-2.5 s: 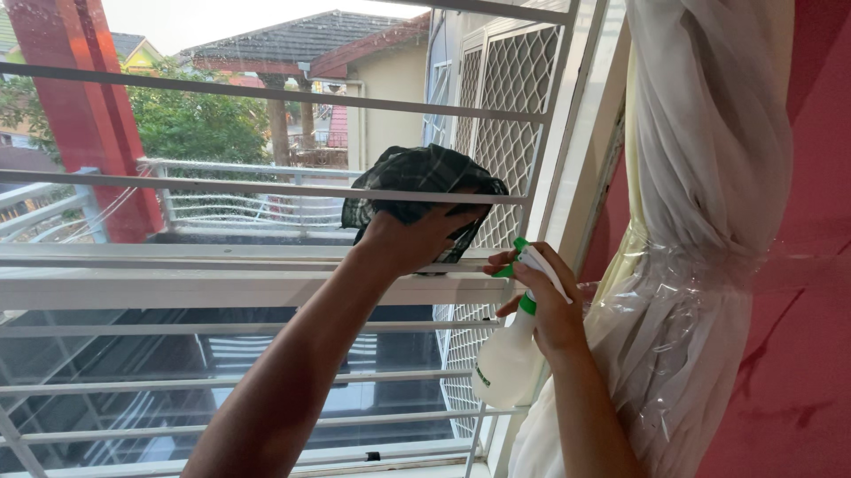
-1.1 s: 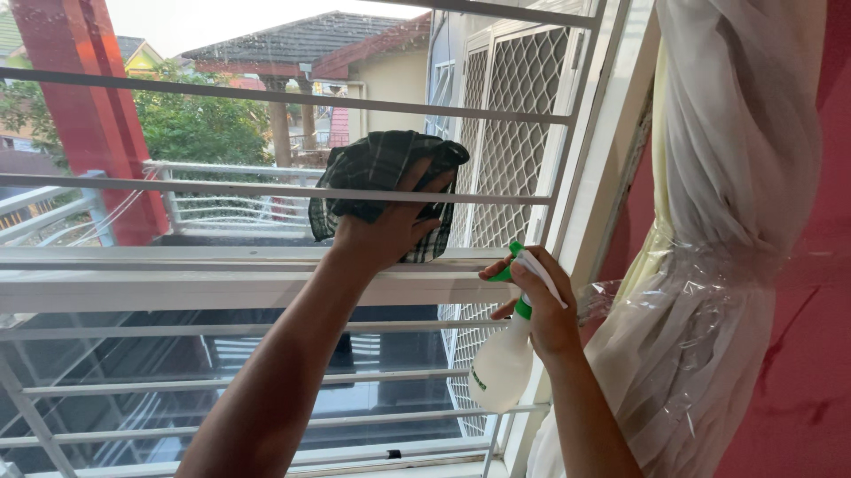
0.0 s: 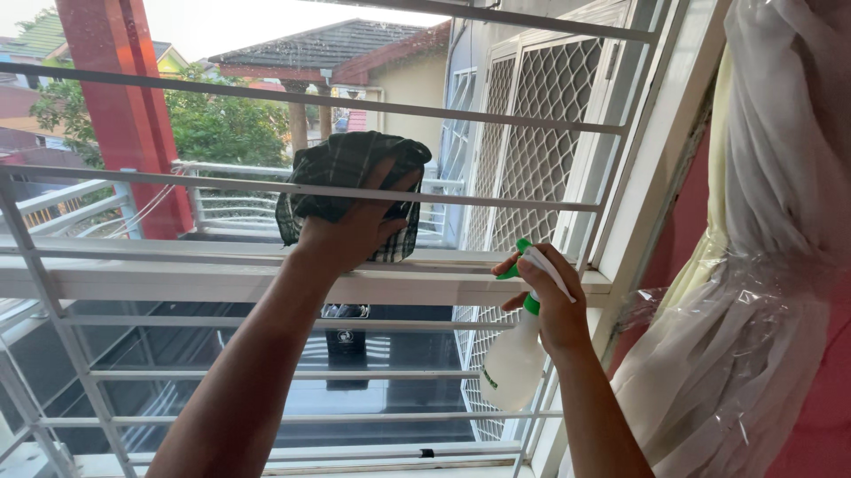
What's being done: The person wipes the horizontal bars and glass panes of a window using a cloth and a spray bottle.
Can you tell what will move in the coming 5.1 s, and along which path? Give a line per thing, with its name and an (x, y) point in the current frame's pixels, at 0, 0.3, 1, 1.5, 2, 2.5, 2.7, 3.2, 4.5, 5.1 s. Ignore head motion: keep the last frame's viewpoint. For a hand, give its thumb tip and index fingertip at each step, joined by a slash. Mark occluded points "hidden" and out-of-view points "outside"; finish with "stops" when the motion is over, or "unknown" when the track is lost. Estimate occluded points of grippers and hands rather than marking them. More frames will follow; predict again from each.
dark green plaid cloth: (355, 186) (341, 186) (332, 189) (320, 190) (308, 188) (290, 187) (288, 189) (273, 185) (185, 172) (171, 212)
white spray bottle with green nozzle: (516, 347) (504, 348) (480, 344) (487, 342) (459, 346) (416, 344) (411, 343) (419, 336) (417, 328) (417, 329)
left hand: (409, 227)/(418, 176) (396, 227)/(405, 177) (382, 224)/(392, 176) (370, 222)/(382, 175) (359, 220)/(369, 172) (337, 220)/(352, 173) (336, 220)/(348, 175) (320, 216)/(334, 174) (236, 188)/(230, 136) (211, 211)/(207, 192)
right hand: (525, 260)/(513, 254) (513, 262)/(502, 258) (477, 257)/(470, 259) (481, 255)/(474, 260) (453, 259)/(447, 262) (406, 254)/(398, 250) (406, 254)/(398, 251) (415, 251)/(408, 250) stops

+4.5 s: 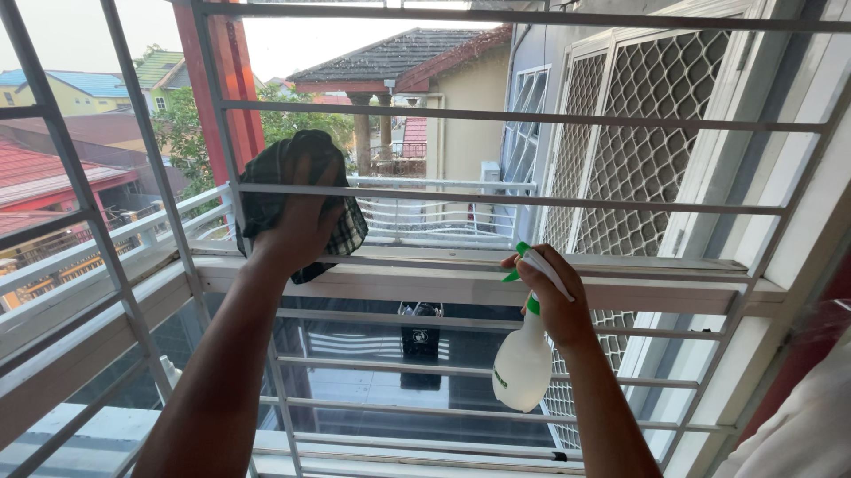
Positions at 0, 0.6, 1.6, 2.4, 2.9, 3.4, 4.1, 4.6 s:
dark green plaid cloth: (298, 197) (288, 234) (377, 249) (385, 252) (406, 259) (429, 266) (510, 273) (608, 269)
white spray bottle with green nozzle: (524, 348) (524, 349) (523, 345) (605, 377) (641, 392) (655, 403) (692, 435) (719, 441)
left hand: (341, 208)/(336, 160) (321, 232)/(317, 214) (449, 250)/(434, 255) (489, 281)/(451, 253) (504, 294)/(468, 265) (531, 303)/(496, 272) (611, 300)/(585, 276) (655, 296)/(677, 279)
right hand: (522, 262)/(515, 266) (522, 265)/(515, 267) (518, 260)/(507, 258) (605, 286)/(588, 281) (639, 297)/(622, 296) (656, 309)/(639, 303) (693, 336)/(672, 329) (723, 339)/(702, 331)

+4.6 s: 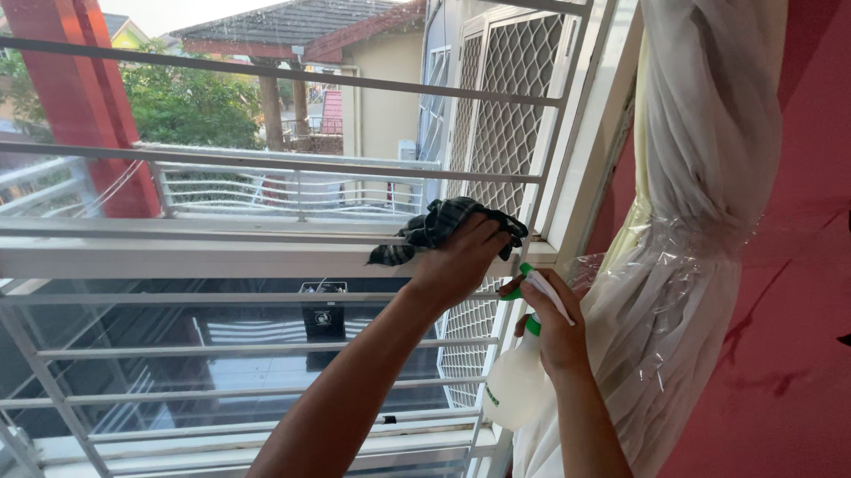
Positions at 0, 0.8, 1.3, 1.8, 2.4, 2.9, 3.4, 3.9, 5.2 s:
dark green plaid cloth: (451, 228) (473, 234) (452, 202) (487, 274) (434, 285) (384, 285) (347, 282) (303, 277) (219, 278)
white spray bottle with green nozzle: (520, 366) (552, 384) (547, 386) (552, 391) (532, 391) (494, 392) (470, 388) (433, 377) (396, 368)
left hand: (487, 251)/(504, 237) (518, 261)/(533, 251) (500, 203)/(499, 189) (510, 282)/(526, 262) (453, 298)/(471, 273) (408, 296)/(418, 272) (373, 292)/(379, 266) (331, 284)/(333, 255) (246, 285)/(240, 249)
right hand: (528, 283)/(517, 279) (580, 305)/(570, 289) (569, 306)/(560, 295) (578, 311)/(567, 300) (549, 308)/(536, 299) (504, 309)/(491, 300) (475, 305)/(463, 297) (435, 296)/(427, 290) (396, 291)/(389, 286)

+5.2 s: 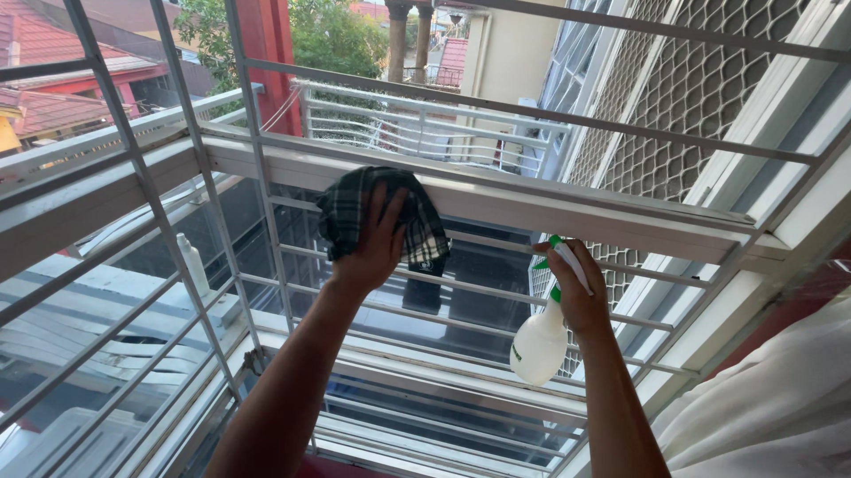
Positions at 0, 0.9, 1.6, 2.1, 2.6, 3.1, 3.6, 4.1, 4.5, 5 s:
dark green plaid cloth: (382, 218) (345, 207) (311, 198) (294, 190) (288, 205) (337, 223) (298, 213) (304, 216) (316, 222) (381, 233)
white spray bottle with green nozzle: (541, 331) (523, 331) (431, 307) (435, 307) (438, 306) (441, 307) (446, 305) (443, 308) (450, 320) (498, 334)
left hand: (403, 228)/(402, 192) (368, 218)/(364, 178) (333, 210)/(328, 171) (313, 197)/(312, 161) (306, 212)/(304, 184) (357, 238)/(358, 210) (324, 219)/(325, 198) (333, 219)/(326, 197) (348, 230)/(341, 206) (408, 240)/(405, 215)
right hand: (552, 254)/(542, 248) (523, 256)/(519, 247) (432, 235)/(431, 233) (433, 234)/(432, 224) (440, 234)/(437, 226) (442, 235)/(440, 223) (445, 235)/(442, 223) (442, 237)/(440, 224) (442, 251)/(441, 230) (494, 263)/(496, 239)

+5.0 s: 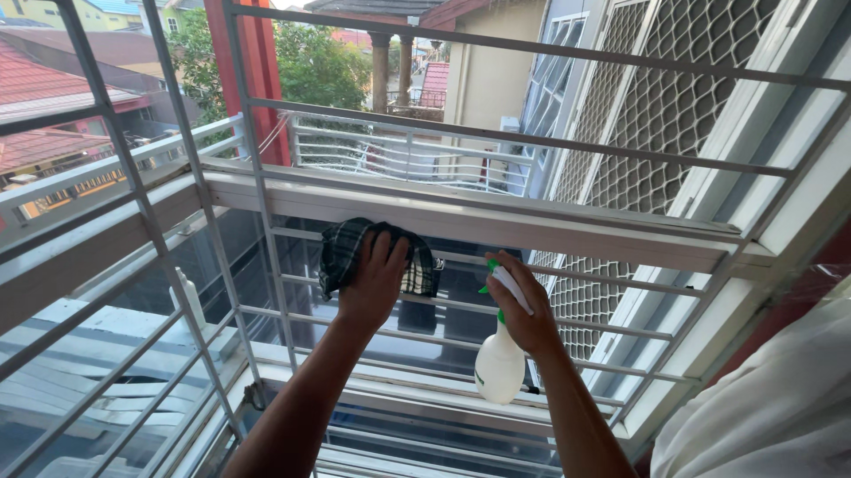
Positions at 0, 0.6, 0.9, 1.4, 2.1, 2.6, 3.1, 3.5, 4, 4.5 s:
dark green plaid cloth: (379, 259) (415, 270) (426, 273) (463, 283) (515, 289) (545, 291) (595, 297) (613, 297) (552, 263) (613, 214)
white spray bottle with green nozzle: (500, 351) (534, 367) (562, 367) (600, 380) (643, 379) (656, 379) (673, 386) (684, 390) (673, 379) (659, 373)
left hand: (406, 264)/(402, 240) (448, 277)/(448, 252) (459, 280)/(459, 255) (496, 292)/(496, 267) (551, 295)/(552, 272) (576, 296)/(584, 276) (620, 306)/(641, 281) (646, 316)/(674, 289) (573, 259)/(587, 239) (658, 227)/(665, 195)
right hand: (491, 281)/(491, 258) (534, 289)/(523, 280) (562, 289)/(550, 282) (604, 299)/(590, 298) (651, 305)/(638, 292) (666, 305)/(655, 294) (687, 313)/(672, 306) (697, 318)/(684, 314) (691, 305)/(677, 299) (678, 296)/(665, 288)

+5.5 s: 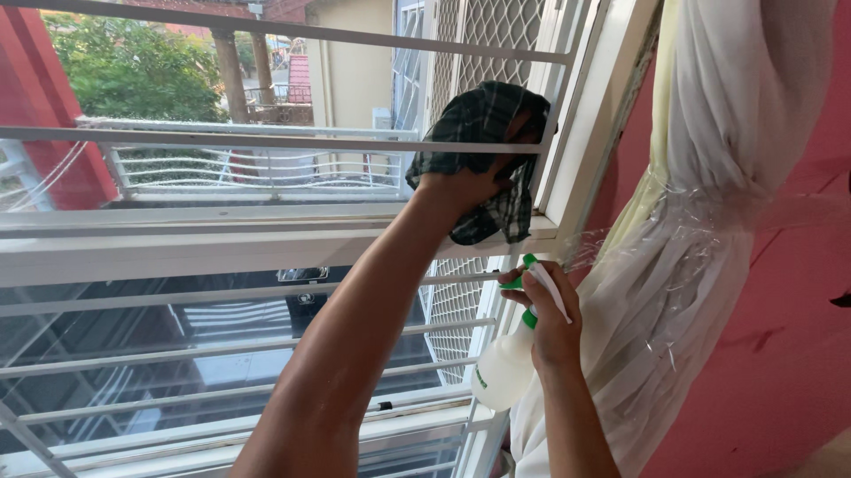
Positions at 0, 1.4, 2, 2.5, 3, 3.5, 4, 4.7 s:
dark green plaid cloth: (481, 157) (286, 163) (193, 161) (137, 155) (142, 150) (116, 152) (72, 132) (25, 138)
white spray bottle with green nozzle: (509, 355) (459, 342) (426, 318) (385, 309) (389, 303) (396, 303) stops
left hand: (509, 187)/(534, 137) (328, 180)/(345, 134) (234, 173)/(234, 116) (197, 165)/(157, 90) (192, 157)/(158, 85) (151, 157)/(134, 92) (126, 130)/(77, 56) (74, 138)/(26, 61)
right hand: (529, 272)/(521, 269) (480, 248)/(470, 243) (434, 221)/(427, 217) (389, 213)/(383, 211) (397, 211)/(391, 208) (396, 215)/(393, 213) (401, 208)/(399, 213) (404, 211)/(401, 213)

